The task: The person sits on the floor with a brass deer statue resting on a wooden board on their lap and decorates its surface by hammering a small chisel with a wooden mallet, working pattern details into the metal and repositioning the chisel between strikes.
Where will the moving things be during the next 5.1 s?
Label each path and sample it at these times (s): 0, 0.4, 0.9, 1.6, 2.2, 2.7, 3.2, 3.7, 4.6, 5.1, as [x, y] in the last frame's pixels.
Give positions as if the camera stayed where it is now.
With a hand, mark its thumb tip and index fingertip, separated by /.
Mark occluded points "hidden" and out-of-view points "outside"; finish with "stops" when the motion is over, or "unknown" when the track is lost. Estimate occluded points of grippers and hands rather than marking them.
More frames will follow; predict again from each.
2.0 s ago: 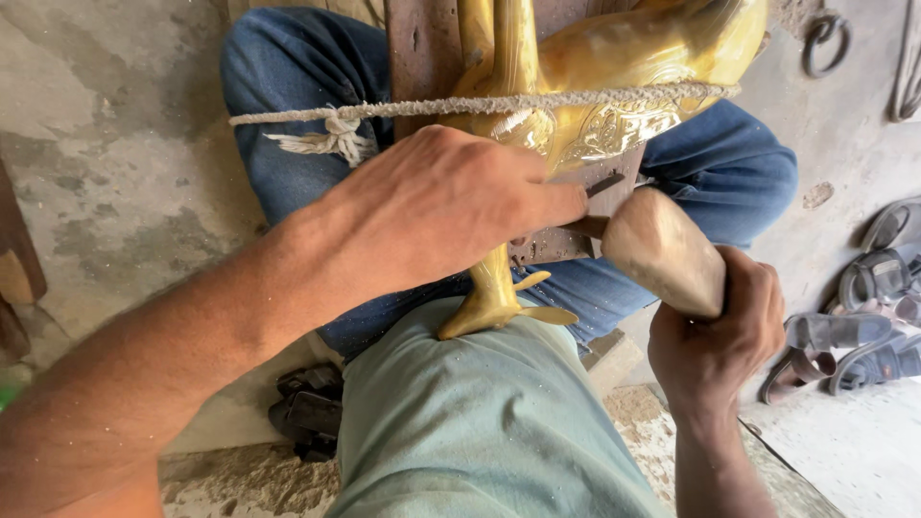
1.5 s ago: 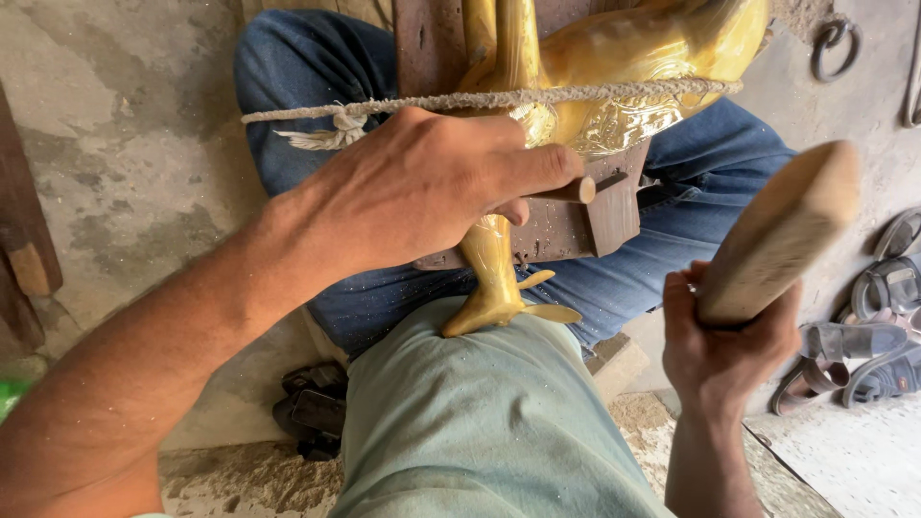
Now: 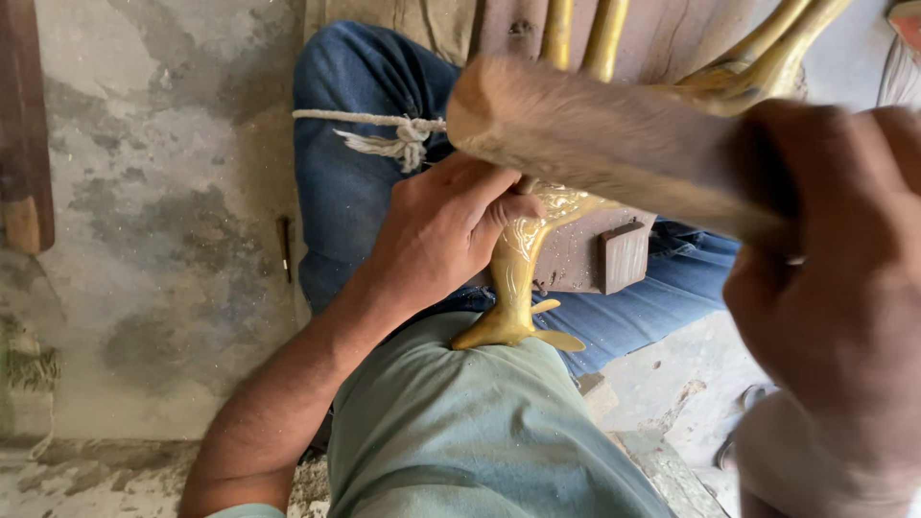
wooden mallet: [684, 165] [741, 159] [678, 139] [539, 213] [526, 269] [761, 105] [699, 141] [722, 141] [620, 136] [475, 188]
small chisel: [524, 184] [472, 178] [481, 189] [460, 213] [441, 235] [512, 192] [497, 196] [479, 202] hidden hidden
left hand: [537, 203]/[527, 170] [508, 202]/[485, 176] [507, 211]/[486, 194] [474, 226]/[462, 211] [485, 267]/[467, 233] [512, 223]/[503, 194] [513, 214]/[499, 186] [500, 214]/[487, 181] [491, 217]/[479, 201] [471, 242]/[466, 245]
right hand: [757, 207]/[751, 120] [737, 207]/[787, 129] [718, 186]/[742, 87] [615, 205]/[569, 110] [603, 244]/[545, 147] [814, 169]/[766, 91] [773, 154]/[750, 130] [777, 175]/[756, 91] [717, 135]/[668, 54] [403, 94]/[370, 22]

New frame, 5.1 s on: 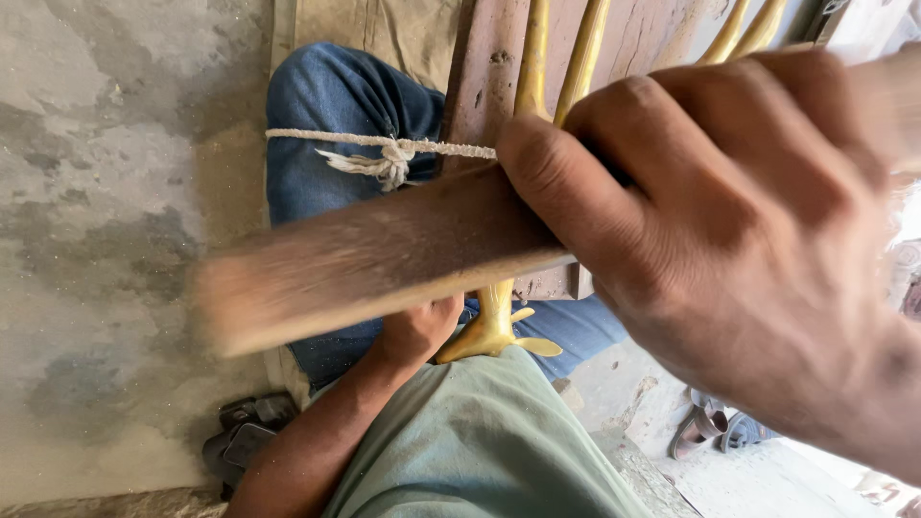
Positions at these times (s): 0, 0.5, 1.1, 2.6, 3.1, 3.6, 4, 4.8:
wooden mallet: [540, 209] [542, 273] [715, 291] [631, 342] [756, 340] [696, 261] [738, 201] [637, 198]
small chisel: hidden hidden [409, 229] [595, 276] [618, 248] [587, 236] [476, 213] hidden
left hand: [465, 257]/[460, 261] [494, 272]/[493, 260] [475, 255]/[442, 227] [574, 251]/[605, 248] [579, 244]/[618, 231] [560, 247]/[596, 230] [521, 228]/[500, 213] [490, 240]/[475, 222]
right hand: [474, 126]/[451, 62] [541, 243]/[510, 209] [762, 287]/[773, 228] [642, 343]/[671, 325] [683, 341]/[721, 321] [699, 297]/[725, 257] [753, 260]/[793, 190] [699, 202]/[684, 114]

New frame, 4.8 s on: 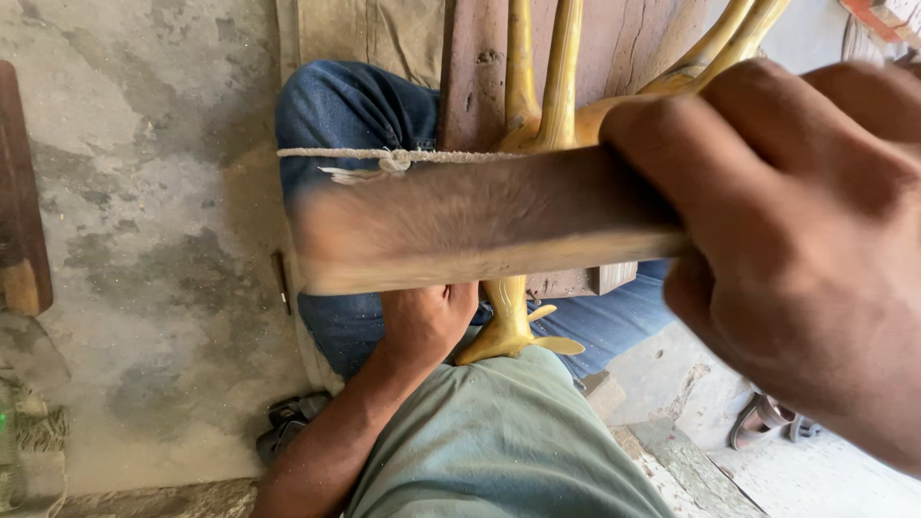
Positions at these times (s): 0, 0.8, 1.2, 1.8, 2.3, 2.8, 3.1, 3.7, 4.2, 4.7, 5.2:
wooden mallet: [604, 204] [657, 246] [696, 183] [756, 254] [677, 203] [767, 181] [702, 215] [669, 236] [702, 258] [662, 201] [750, 307]
small chisel: hidden hidden [503, 249] [432, 226] [485, 230] [538, 235] hidden hidden hidden hidden [577, 283]
left hand: [484, 245]/[467, 229] [495, 276]/[483, 256] [520, 264]/[510, 253] [469, 240]/[441, 209] [499, 243]/[482, 225] [520, 246]/[548, 216] [519, 257]/[525, 224] [489, 265]/[481, 249] [499, 265]/[483, 256] [514, 260]/[500, 244] [542, 259]/[583, 262]
right hand: [676, 203]/[641, 113] [696, 229]/[699, 174] [771, 219]/[767, 144] [813, 296]/[839, 209] [750, 222]/[764, 153] [760, 237]/[769, 181] [760, 224]/[767, 177] [702, 215]/[684, 181] [755, 266]/[747, 220] [761, 265]/[750, 197] [718, 301]/[727, 292]

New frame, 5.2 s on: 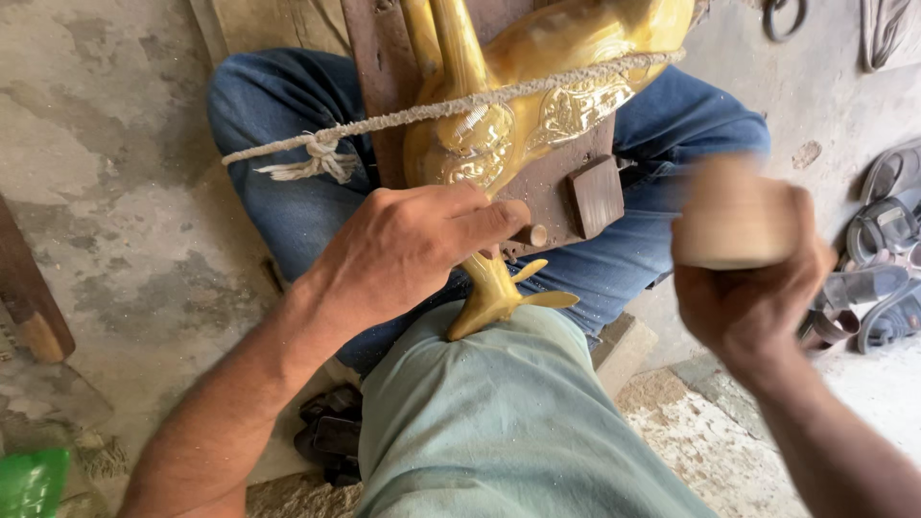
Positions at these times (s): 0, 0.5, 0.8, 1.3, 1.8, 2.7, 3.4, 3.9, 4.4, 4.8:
wooden mallet: [737, 223] [696, 225] [653, 171] [625, 173] [722, 166] [701, 283] [763, 305] [679, 225] [614, 225] [656, 194]
small chisel: [524, 235] [418, 195] [424, 223] [465, 218] [507, 213] [541, 219] [555, 259] [435, 237] hidden hidden
left hand: [484, 216]/[524, 210] [457, 213]/[437, 175] [459, 223]/[433, 199] [460, 234]/[442, 214] [493, 235]/[517, 189] [510, 227]/[545, 204] [501, 234]/[549, 236] [454, 234]/[442, 210] [433, 246]/[428, 225] [438, 228]/[426, 191]
right hand: [700, 223]/[707, 210] [665, 251]/[701, 231] [688, 192]/[706, 151] [693, 190]/[671, 111] [725, 213]/[731, 186] [643, 286]/[670, 280] [649, 262]/[683, 258] [693, 201]/[728, 177] [666, 224]/[654, 170] [714, 204]/[715, 125]

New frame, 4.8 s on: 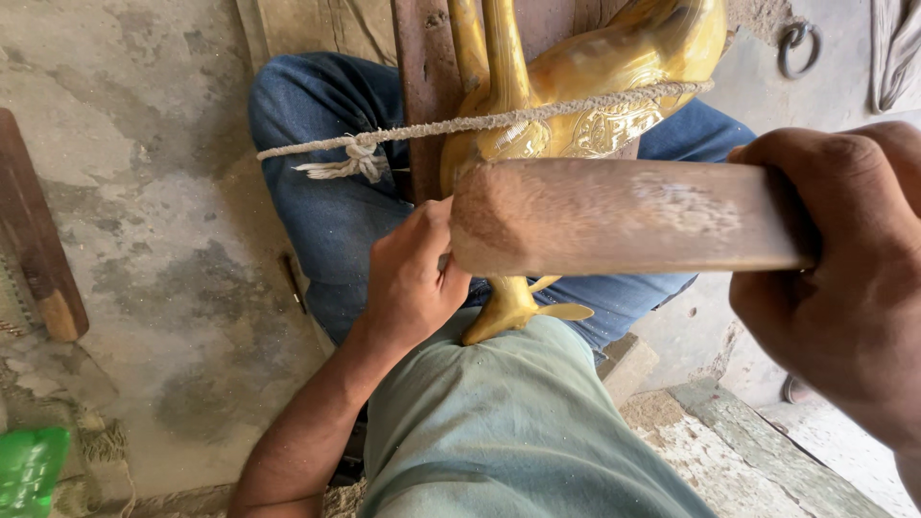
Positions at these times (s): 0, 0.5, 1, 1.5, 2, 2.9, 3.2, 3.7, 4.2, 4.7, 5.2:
wooden mallet: [691, 216] [634, 257] [634, 242] [681, 213] [694, 205] [545, 290] [653, 186] [681, 146] [635, 201] [558, 146] [484, 213]
small chisel: hidden hidden hidden [438, 247] [409, 243] hidden hidden [475, 231] [407, 241] [445, 251] hidden
left hand: [471, 234]/[466, 198] [470, 252]/[467, 230] [485, 260]/[465, 237] [473, 251]/[455, 239] [446, 247]/[426, 237] [469, 260]/[453, 250] [483, 257]/[469, 241] [485, 256]/[478, 241] [446, 249]/[431, 235] [463, 256]/[459, 249] [451, 264]/[445, 253]
right hand: [745, 229]/[754, 155] [694, 235]/[693, 160] [677, 222]/[649, 187] [733, 248]/[733, 169] [750, 242]/[754, 163] [530, 235]/[511, 213] [685, 181]/[658, 111] [717, 166]/[689, 128] [709, 201]/[672, 132] [664, 175]/[622, 98] [492, 194]/[501, 168]

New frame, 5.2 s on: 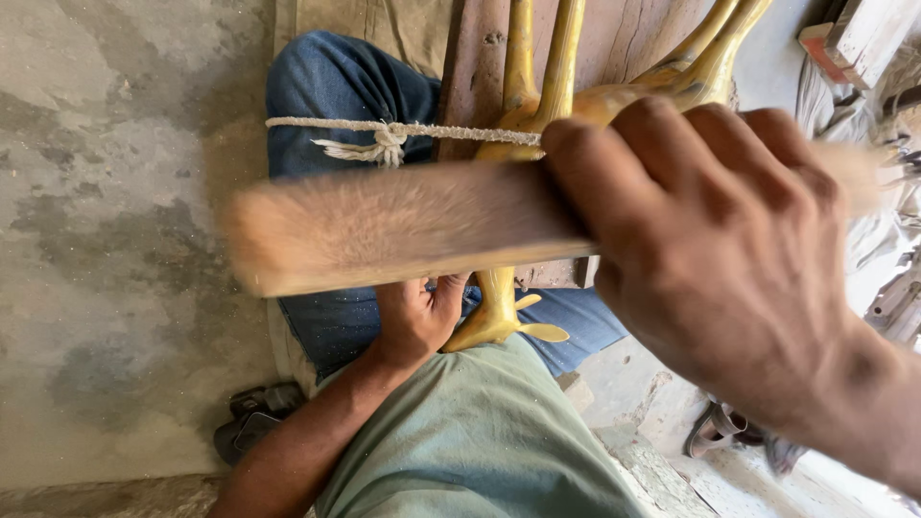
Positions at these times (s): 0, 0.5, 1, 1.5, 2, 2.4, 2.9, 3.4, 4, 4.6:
wooden mallet: [561, 206] [607, 244] [702, 245] [692, 311] [693, 299] [705, 260] [763, 253] [744, 245] [723, 264] [703, 333]
small chisel: hidden hidden hidden [565, 278] [532, 220] [578, 230] [566, 238] [568, 234] [570, 253] [592, 285]
left hand: [463, 263]/[458, 251] [474, 269]/[479, 253] [483, 265]/[487, 251] [542, 266]/[567, 263] [550, 243]/[554, 224] [589, 247]/[582, 213] [583, 250]/[579, 218] [582, 250]/[569, 229] [577, 271]/[579, 241] [558, 279]/[604, 269]
right hand: [572, 191]/[590, 168] [571, 221]/[581, 217] [696, 219]/[709, 186] [694, 316]/[722, 289] [665, 316]/[698, 295] [677, 283]/[715, 256] [759, 258]/[774, 209] [739, 260]/[756, 203] [728, 273]/[745, 236] [673, 329]/[707, 307]

